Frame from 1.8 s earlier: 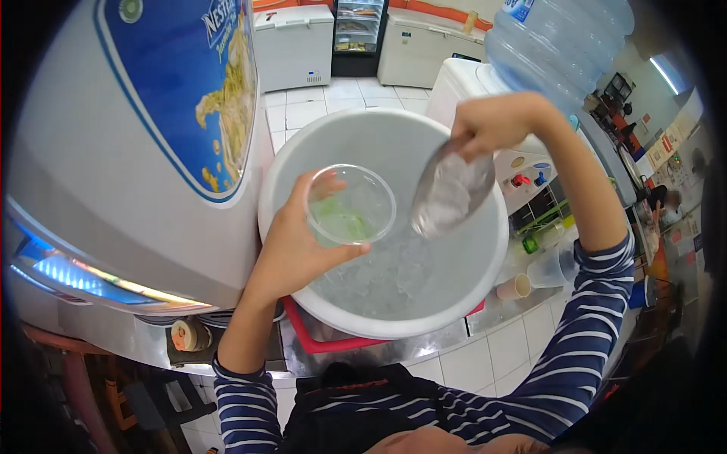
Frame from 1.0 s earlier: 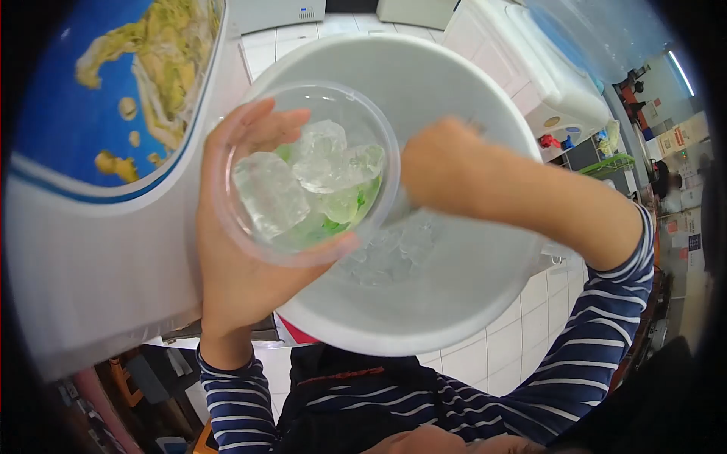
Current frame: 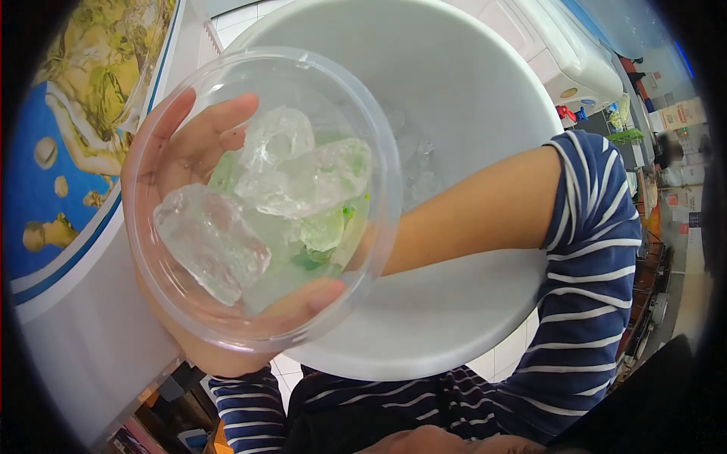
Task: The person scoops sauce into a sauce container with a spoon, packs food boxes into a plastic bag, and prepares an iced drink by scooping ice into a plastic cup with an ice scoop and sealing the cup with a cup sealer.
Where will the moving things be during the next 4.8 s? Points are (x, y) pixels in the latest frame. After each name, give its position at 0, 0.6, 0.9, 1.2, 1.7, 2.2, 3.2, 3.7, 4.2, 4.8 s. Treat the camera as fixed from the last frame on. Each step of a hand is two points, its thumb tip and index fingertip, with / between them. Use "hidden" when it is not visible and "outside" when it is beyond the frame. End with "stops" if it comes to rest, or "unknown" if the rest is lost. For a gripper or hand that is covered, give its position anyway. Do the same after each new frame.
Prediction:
clear plastic drink cup: (264, 200) (263, 187) (298, 167) (328, 191) (325, 185) (339, 244) (237, 385) (291, 392) hidden hidden
metal ice scoop: (406, 220) (388, 252) (436, 268) (522, 112) outside (516, 178) hidden hidden hidden hidden
red ice bucket lid: hidden hidden hidden hidden hidden hidden hidden hidden (434, 113) (457, 379)
left hand: (367, 311)/(182, 94) (407, 348)/(209, 55) (345, 259)/(209, 90) (368, 299)/(274, 128) (369, 303)/(238, 125) (377, 379)/(216, 211) (248, 425)/(214, 387) (292, 426)/(276, 396) unknown
right hand: (346, 238)/(327, 233) (374, 219)/(366, 218) (455, 218)/(448, 212) (600, 93)/(571, 71) unknown

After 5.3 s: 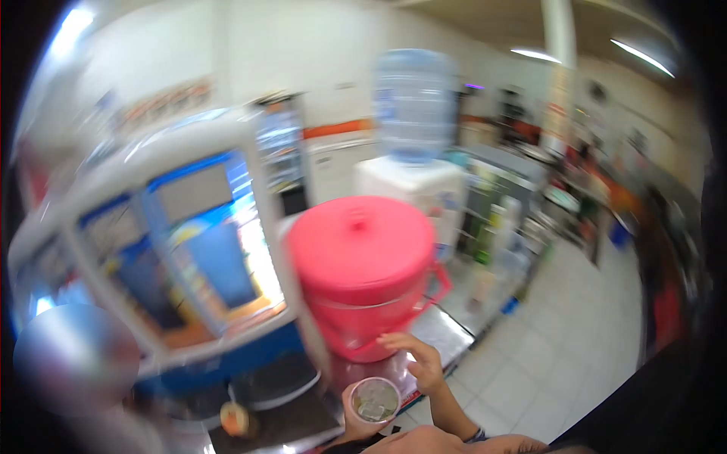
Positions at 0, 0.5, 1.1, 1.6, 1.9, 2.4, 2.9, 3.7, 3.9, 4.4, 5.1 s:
clear plastic drink cup: (375, 402) (256, 450) (164, 436) (161, 431) stops
small clear measuring cup: hidden (154, 407) (136, 394) (123, 387) (124, 388) (133, 386) (129, 389) stops
left hand: (396, 409)/(357, 379) (262, 453)/(217, 447) (166, 440)/(144, 430) (160, 441)/(132, 418) (145, 429)/(116, 401) (117, 432)/(83, 411) unknown
right hand: (406, 366)/(386, 345) (242, 409)/(236, 402) (155, 402)/(164, 396) (143, 384)/(150, 383) (140, 385)/(150, 382) (145, 383)/(154, 378) (142, 385)/(151, 379) (142, 386)/(150, 381) (143, 386)/(151, 382) stops

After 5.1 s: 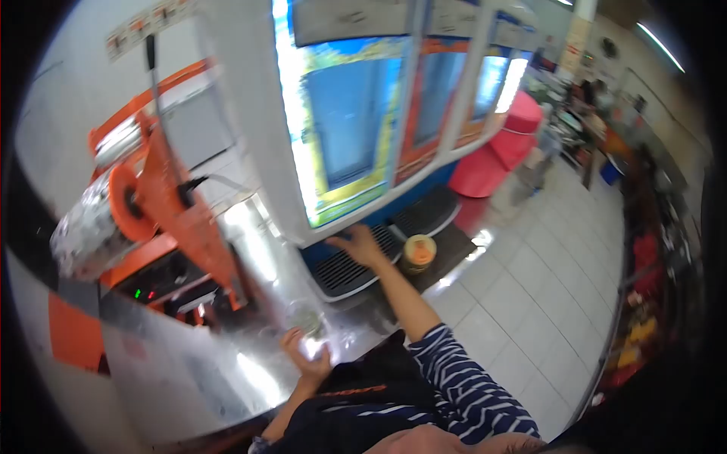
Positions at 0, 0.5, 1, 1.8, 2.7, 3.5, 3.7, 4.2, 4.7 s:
clear plastic drink cup: (304, 320) (302, 320) (303, 321) (299, 324) (298, 324) (308, 318) (309, 318) (311, 320) (315, 287)
left hand: (325, 344)/(302, 332) (322, 306)/(280, 285) (327, 317)/(286, 303) (319, 326)/(284, 316) (324, 325)/(283, 313) (331, 327)/(284, 311) (331, 329)/(285, 311) (333, 331)/(287, 310) (335, 300)/(290, 278)
right hand: (327, 241)/(334, 233) (329, 241)/(330, 231) (329, 241)/(330, 234) (329, 238)/(327, 228) (329, 241)/(327, 235) (330, 242)/(328, 239) (331, 242)/(329, 239) (331, 242)/(327, 237) (347, 259)/(343, 244)

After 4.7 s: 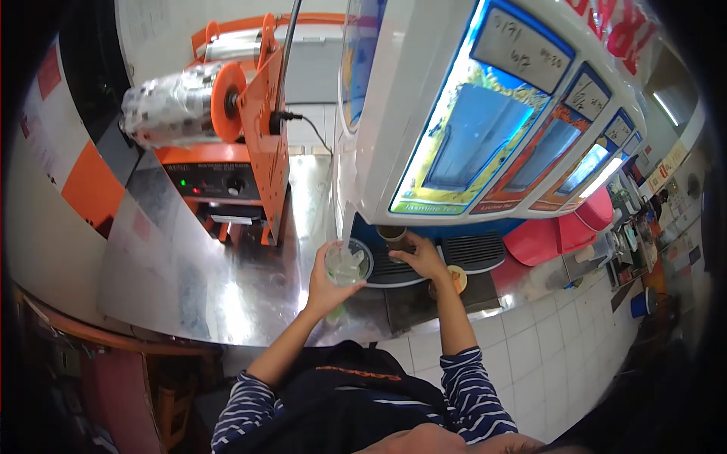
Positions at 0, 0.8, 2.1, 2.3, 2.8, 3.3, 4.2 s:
clear plastic drink cup: (348, 263) (354, 270) (318, 288) (321, 291) (322, 289) (326, 289) (368, 288)
small clear measuring cup: (394, 237) (392, 261) (393, 230) (392, 230) (397, 233) (397, 233) (400, 275)
left hand: (363, 283)/(334, 243) (373, 292)/(347, 248) (336, 298)/(308, 269) (339, 300)/(311, 275) (336, 307)/(305, 275) (337, 303)/(310, 267) (376, 310)/(362, 256)
right hand: (392, 253)/(395, 239) (418, 266)/(414, 251) (385, 231)/(386, 225) (384, 231)/(385, 225) (384, 230)/(387, 223) (384, 230)/(388, 224) (423, 278)/(416, 262)

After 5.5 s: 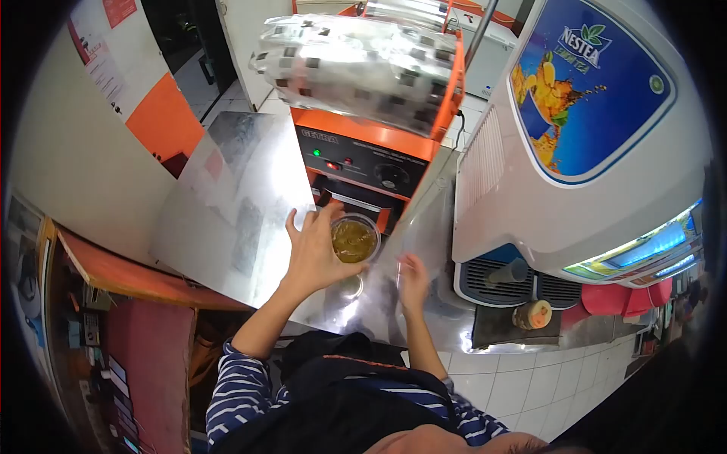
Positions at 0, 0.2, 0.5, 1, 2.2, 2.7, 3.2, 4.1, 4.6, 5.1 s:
clear plastic drink cup: (353, 239) (329, 210) (341, 201) (349, 221) (334, 194) (334, 194) hidden hidden hidden hidden
cup sealer's sliding metal tray: (350, 204) (368, 206) (328, 221) (328, 221) (328, 221) (342, 238) (355, 202) stops
cup sealer lever with black grip: outside outside outside outside outside outside outside outside (559, 48) (464, 277)
left hand: (363, 265)/(338, 205) (334, 238)/(313, 172) (341, 226)/(330, 165) (343, 242)/(346, 191) (380, 32)/outside (406, 87)/(391, 20) (408, 89)/(394, 26) (393, 84)/(387, 23) (400, 87)/(398, 29) (409, 83)/(408, 24)
right hand: (409, 263)/(416, 254) (364, 221)/(367, 211) (344, 301)/(347, 283) (504, 168)/(508, 163) (413, 52)/(429, 44) (317, 278)/(316, 270) (347, 204)/(348, 199) (408, 6)/outside (601, 17)/(562, 10) (480, 317)/(441, 304)

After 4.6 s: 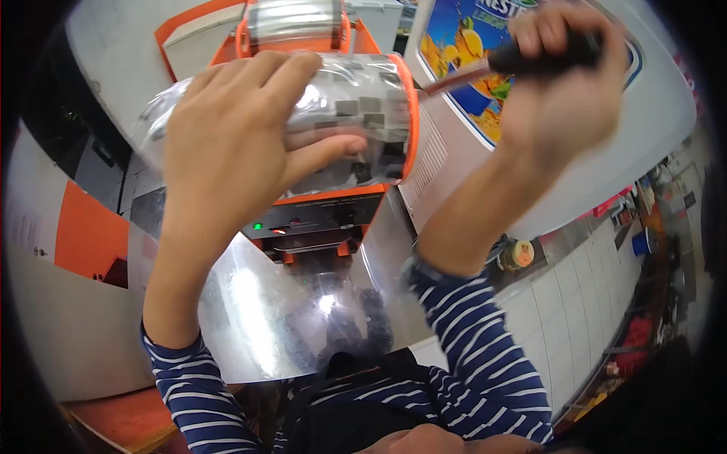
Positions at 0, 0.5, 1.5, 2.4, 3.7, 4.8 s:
cup sealer lever with black grip: (545, 54) (485, 310) (493, 307) outside hidden hidden
left hand: (347, 148)/(316, 64) (358, 139)/(331, 53) (365, 146)/(324, 57) (352, 137)/(311, 57) (337, 300)/(304, 254) outside
right hand: (613, 32)/(570, 22) (521, 351)/(479, 348) (509, 360)/(494, 320) (394, 0)/outside (348, 274)/(335, 271) outside

